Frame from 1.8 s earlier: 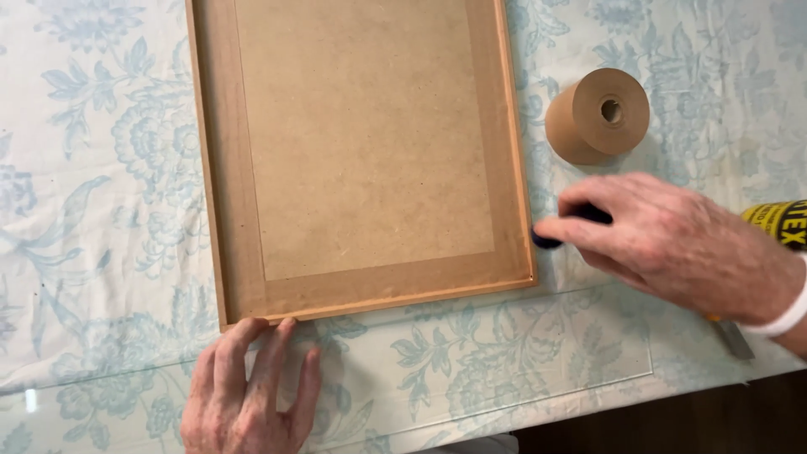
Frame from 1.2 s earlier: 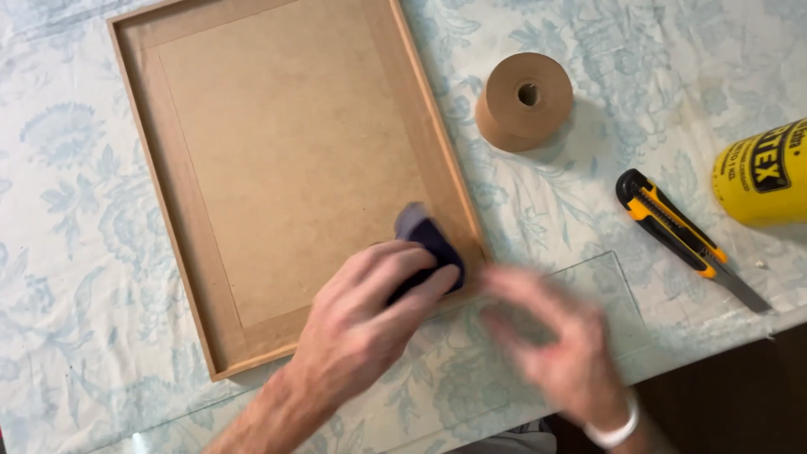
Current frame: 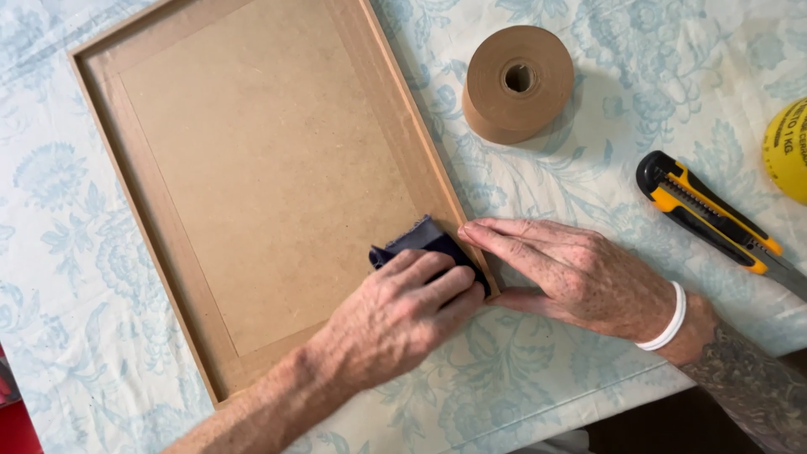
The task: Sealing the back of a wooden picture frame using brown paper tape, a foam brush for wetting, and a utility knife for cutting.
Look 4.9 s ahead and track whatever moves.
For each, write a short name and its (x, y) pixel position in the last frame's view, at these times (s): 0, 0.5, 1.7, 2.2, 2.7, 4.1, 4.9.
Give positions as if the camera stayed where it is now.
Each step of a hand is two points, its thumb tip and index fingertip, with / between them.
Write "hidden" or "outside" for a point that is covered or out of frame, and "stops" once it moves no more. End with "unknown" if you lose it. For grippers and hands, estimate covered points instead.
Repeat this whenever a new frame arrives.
dark blue cloth: (429, 252) (431, 244) (426, 232) (413, 227) (423, 228) (323, 428) (490, 271)
left hand: (471, 290)/(473, 287) (470, 284)/(464, 280) (489, 287)/(476, 278) (464, 267)/(459, 265) (475, 275)/(473, 275) (332, 439)/(331, 434) (398, 416)/(347, 374)
right hand: (486, 294)/(468, 229) (487, 295)/(467, 231) (497, 292)/(478, 233) (501, 297)/(477, 229) (497, 301)/(477, 232) (492, 346)/(468, 257) (489, 290)/(458, 283)

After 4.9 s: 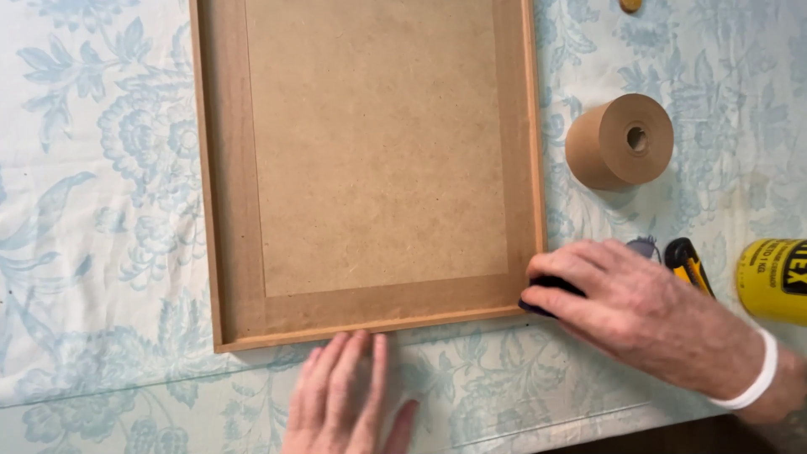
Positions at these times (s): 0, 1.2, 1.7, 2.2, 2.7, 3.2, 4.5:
dark blue cloth: (574, 282) (496, 289) (332, 307) (224, 330) (219, 252) (205, 302) (215, 271)
left hand: (420, 398)/(388, 342) (405, 394)/(370, 333) (408, 384)/(372, 333) (382, 376)/(363, 334) (413, 379)/(369, 333) (404, 380)/(366, 333) (419, 388)/(373, 328)
right hand: (565, 299)/(535, 285) (485, 287)/(479, 299) (309, 323)/(320, 319) (229, 331)/(213, 335) (226, 289)/(200, 267) (221, 331)/(194, 330) (212, 282)/(190, 285)

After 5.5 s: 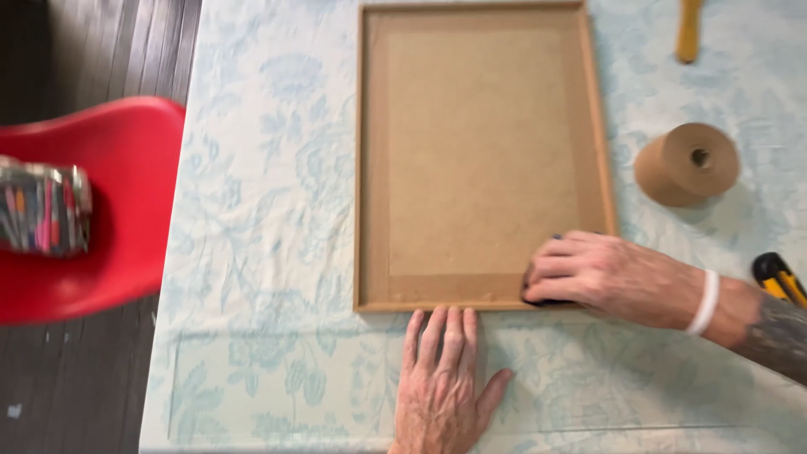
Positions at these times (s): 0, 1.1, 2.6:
dark blue cloth: (542, 285) (619, 313) (557, 296)
left hand: (511, 369)/(469, 312) (492, 390)/(453, 325) (381, 332)/(351, 284)
right hand: (542, 296)/(530, 299) (616, 320)/(601, 291) (544, 302)/(512, 286)

